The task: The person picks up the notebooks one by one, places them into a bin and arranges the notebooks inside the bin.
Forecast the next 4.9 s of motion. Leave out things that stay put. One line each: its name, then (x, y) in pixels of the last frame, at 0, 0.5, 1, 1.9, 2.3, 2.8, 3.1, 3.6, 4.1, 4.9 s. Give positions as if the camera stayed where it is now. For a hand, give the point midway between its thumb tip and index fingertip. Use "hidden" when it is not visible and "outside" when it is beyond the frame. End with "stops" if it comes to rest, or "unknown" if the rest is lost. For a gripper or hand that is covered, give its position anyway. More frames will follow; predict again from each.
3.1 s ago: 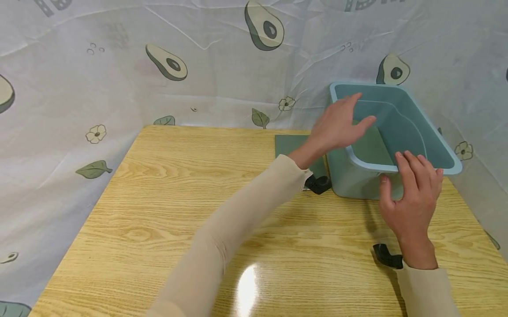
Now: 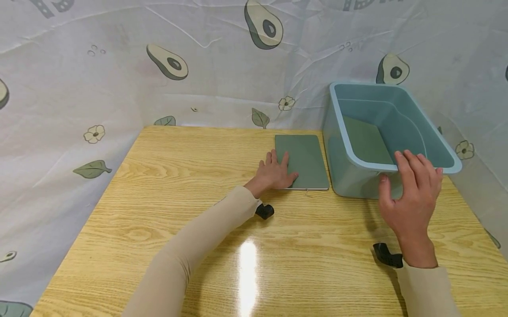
green notebook: (301, 161) (303, 161) (306, 162) (307, 158) (307, 158) (304, 158) (302, 154) (301, 139) (298, 108) (302, 90)

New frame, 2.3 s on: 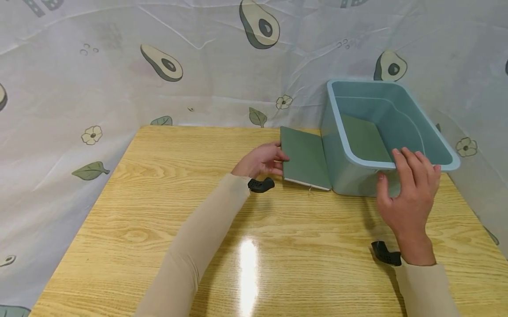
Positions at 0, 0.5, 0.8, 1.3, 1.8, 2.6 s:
green notebook: (304, 158) (302, 158) (300, 154) (299, 139) (295, 109) (299, 91)
left hand: (282, 150) (279, 150) (277, 146) (272, 130) (267, 104) (272, 86)

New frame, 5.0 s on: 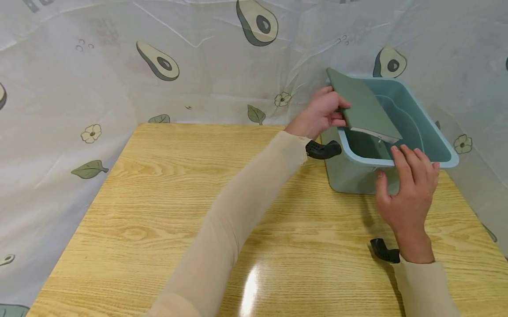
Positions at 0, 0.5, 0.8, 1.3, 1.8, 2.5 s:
green notebook: hidden (373, 113) (374, 118) (365, 142) stops

